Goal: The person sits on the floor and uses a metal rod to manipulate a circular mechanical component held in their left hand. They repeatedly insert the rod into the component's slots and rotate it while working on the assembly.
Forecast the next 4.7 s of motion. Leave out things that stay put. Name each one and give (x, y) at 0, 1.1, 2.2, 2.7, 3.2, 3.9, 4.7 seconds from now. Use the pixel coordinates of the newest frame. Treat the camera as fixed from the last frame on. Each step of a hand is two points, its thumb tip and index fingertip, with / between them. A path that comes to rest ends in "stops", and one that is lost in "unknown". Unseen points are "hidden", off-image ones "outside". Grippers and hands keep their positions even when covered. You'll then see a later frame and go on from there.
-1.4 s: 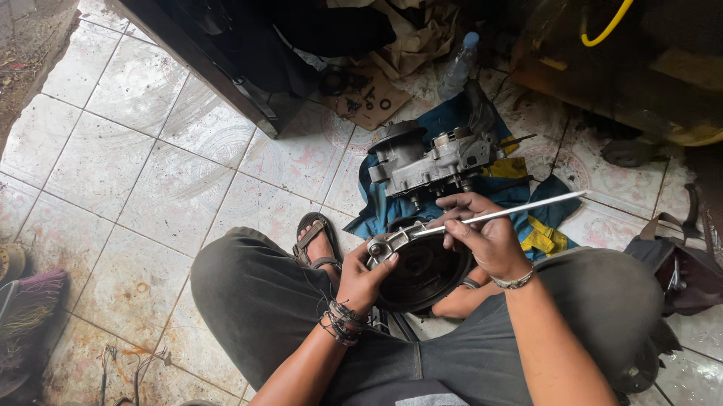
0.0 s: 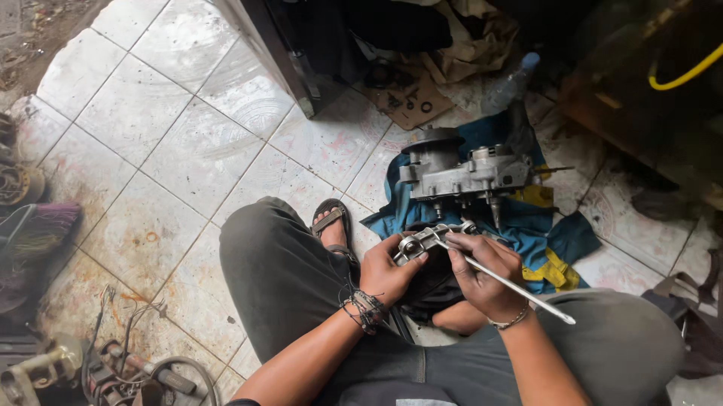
long metal rod: (505, 282) (488, 277) (495, 272) (483, 283) (488, 278) (493, 275) (491, 263)
small silver slotted metal housing: (432, 238) (422, 233) stops
right hand: (449, 245)/(445, 237) (441, 239)/(435, 232) (446, 234)/(436, 229) (432, 239)/(422, 236) (443, 238)/(433, 233) (446, 236)/(436, 231) (437, 236)/(429, 230)

